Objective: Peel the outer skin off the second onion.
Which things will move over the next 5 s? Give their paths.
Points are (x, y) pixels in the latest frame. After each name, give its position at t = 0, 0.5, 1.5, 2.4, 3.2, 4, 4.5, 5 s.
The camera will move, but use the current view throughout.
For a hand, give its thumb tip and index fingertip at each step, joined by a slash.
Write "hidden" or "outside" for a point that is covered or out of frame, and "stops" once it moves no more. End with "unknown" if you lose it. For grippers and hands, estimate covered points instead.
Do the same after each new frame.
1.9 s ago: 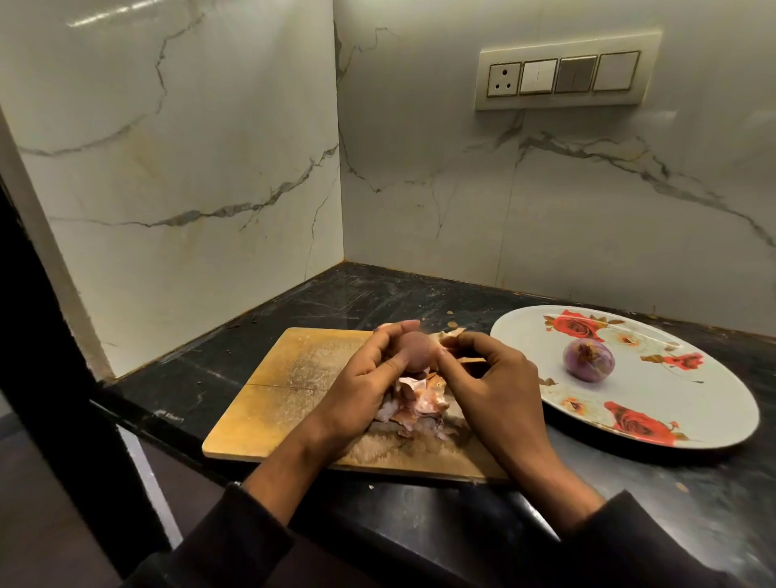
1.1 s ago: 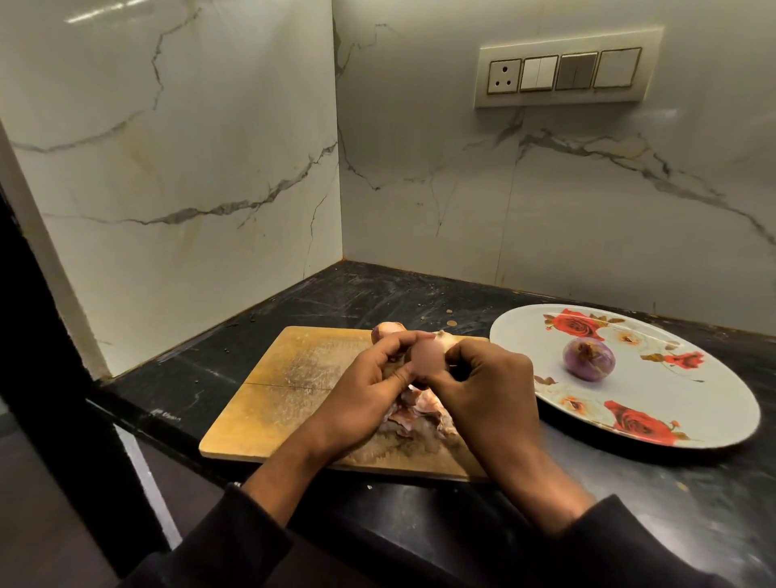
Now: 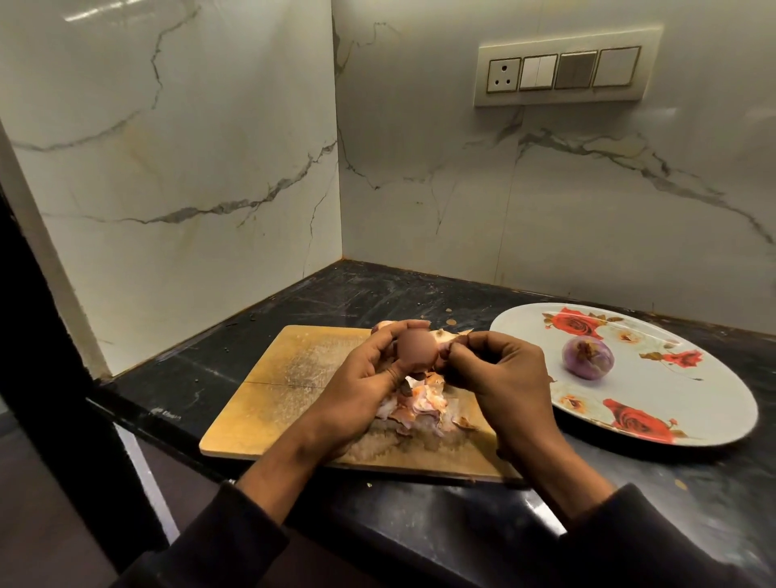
left hand: (412, 362)/(427, 327) (399, 349)/(414, 322) (421, 360)/(434, 336) (401, 346)/(420, 325) (408, 358)/(426, 332) (417, 361)/(433, 335) (401, 347)/(412, 325) (409, 358)/(421, 328)
right hand: (449, 349)/(446, 344) (436, 372)/(431, 369) (433, 362)/(436, 371) (435, 357)/(440, 369) (435, 350)/(429, 337) (437, 354)/(440, 356) (441, 363)/(432, 364) (428, 358)/(432, 341)

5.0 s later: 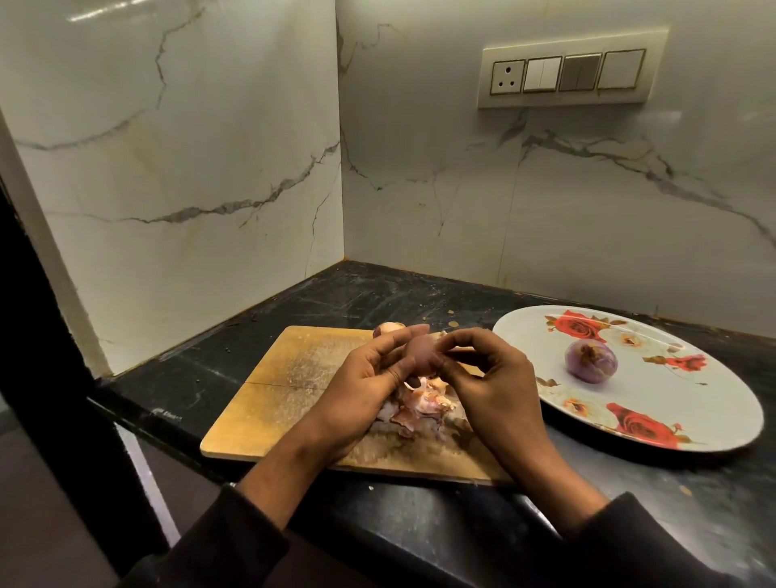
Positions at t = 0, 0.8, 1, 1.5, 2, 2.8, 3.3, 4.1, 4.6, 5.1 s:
left hand: (411, 360)/(424, 330) (411, 364)/(424, 336) (411, 364)/(425, 336) (411, 354)/(420, 331) (423, 383)/(413, 338) (426, 393)/(422, 350) (426, 395)/(426, 349) (424, 390)/(424, 345) (426, 392)/(427, 347) (426, 396)/(425, 349)
right hand: (431, 360)/(434, 343) (437, 366)/(442, 353) (439, 367)/(441, 360) (445, 360)/(436, 344) (431, 355)/(428, 344) (423, 365)/(434, 375) (430, 365)/(435, 371) (430, 352)/(426, 342) (435, 354)/(430, 348) (432, 358)/(429, 349)

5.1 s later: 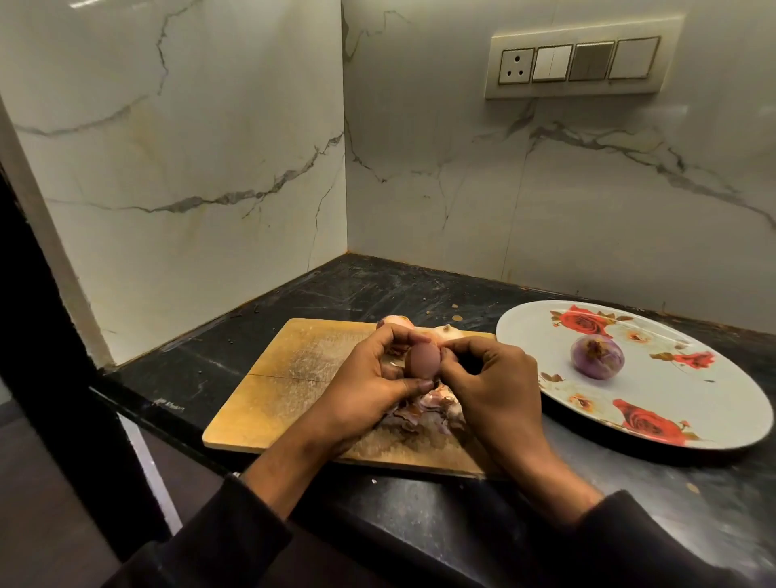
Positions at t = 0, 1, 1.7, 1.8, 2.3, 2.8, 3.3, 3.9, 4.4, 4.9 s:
left hand: (430, 390)/(430, 342) (431, 384)/(429, 340) (432, 393)/(427, 348) (432, 393)/(428, 350) (429, 388)/(426, 341) (436, 379)/(432, 332) (432, 370)/(429, 325) (435, 383)/(437, 337) (441, 384)/(439, 334) (438, 392)/(438, 343)

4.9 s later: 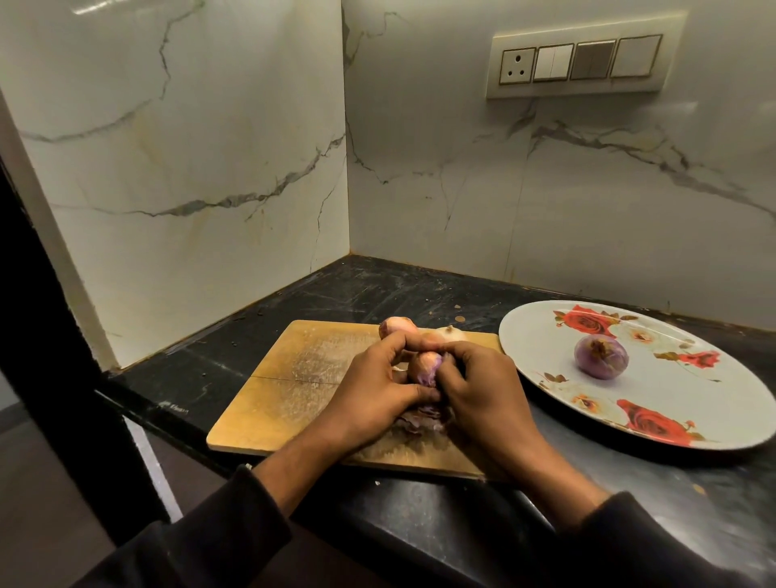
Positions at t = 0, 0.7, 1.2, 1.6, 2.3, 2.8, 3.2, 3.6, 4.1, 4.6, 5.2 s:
small red onion: (426, 370) (426, 365) (425, 354) (423, 347) (422, 354) (423, 355) (422, 354) (422, 351) (417, 348) (423, 351) (427, 354)
left hand: (441, 394)/(440, 345) (442, 390)/(432, 344) (438, 380)/(427, 336) (416, 349)/(419, 321) (431, 365)/(429, 335) (430, 371)/(429, 336) (429, 372)/(428, 334) (426, 356)/(431, 325) (412, 343)/(423, 325) (424, 351)/(431, 331) (429, 357)/(435, 333)
right hand: (445, 355)/(420, 344) (440, 340)/(426, 348) (445, 359)/(428, 342) (448, 347)/(433, 342) (435, 345)/(429, 351) (431, 347)/(433, 343) (432, 353)/(433, 341) (446, 355)/(442, 343) (436, 340)/(438, 326) (439, 343)/(430, 340) (440, 344)/(439, 342)

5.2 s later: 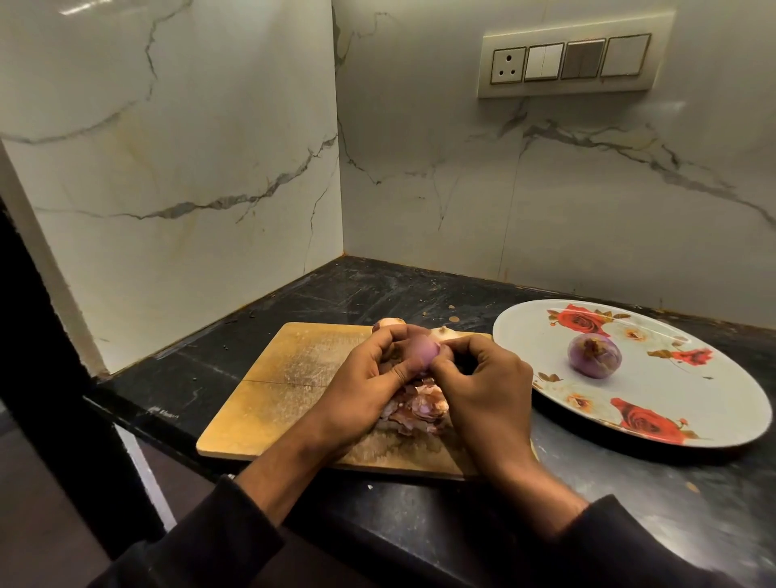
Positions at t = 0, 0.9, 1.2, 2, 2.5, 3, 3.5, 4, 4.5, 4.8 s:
left hand: (422, 359)/(428, 334) (423, 367)/(429, 336) (426, 368)/(433, 338) (416, 352)/(416, 327) (422, 364)/(418, 335) (424, 372)/(423, 337) (419, 360)/(428, 332) (399, 340)/(413, 324) (422, 356)/(425, 333) (424, 362)/(427, 335)
right hand: (433, 345)/(432, 344) (440, 343)/(429, 341) (443, 341)/(434, 343) (449, 348)/(443, 339) (432, 346)/(421, 331) (428, 346)/(425, 345) (443, 350)/(436, 338) (432, 344)/(430, 327) (431, 342)/(422, 343) (432, 343)/(426, 342)

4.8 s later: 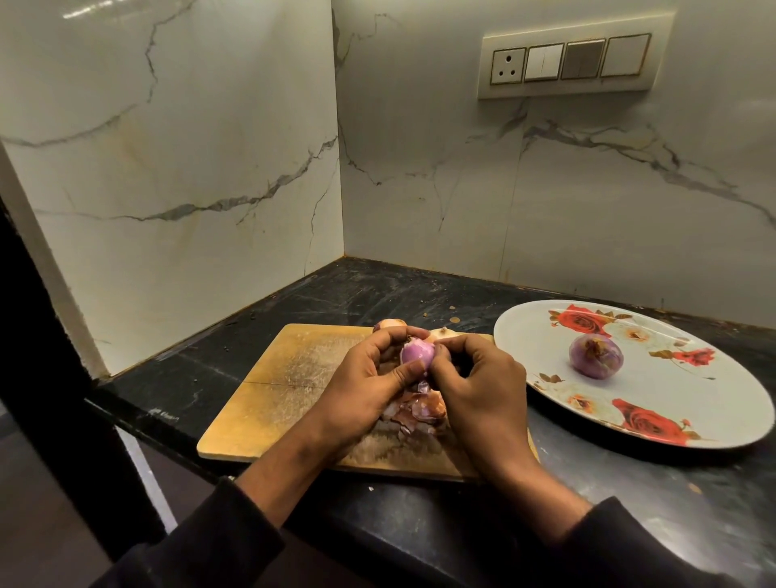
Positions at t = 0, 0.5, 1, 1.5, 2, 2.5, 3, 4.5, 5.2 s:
left hand: (424, 363)/(427, 336) (424, 369)/(428, 337) (424, 371)/(428, 337) (422, 362)/(423, 332) (404, 344)/(402, 335) (405, 343)/(411, 334) (422, 360)/(422, 340) (422, 362)/(430, 338) (416, 355)/(422, 336)
right hand: (432, 344)/(426, 343) (431, 344)/(431, 336) (441, 345)/(436, 338) (436, 349)/(440, 334) (433, 356)/(420, 341) (416, 357)/(415, 332) (430, 345)/(420, 343) (438, 342)/(434, 337) (436, 345)/(423, 338)

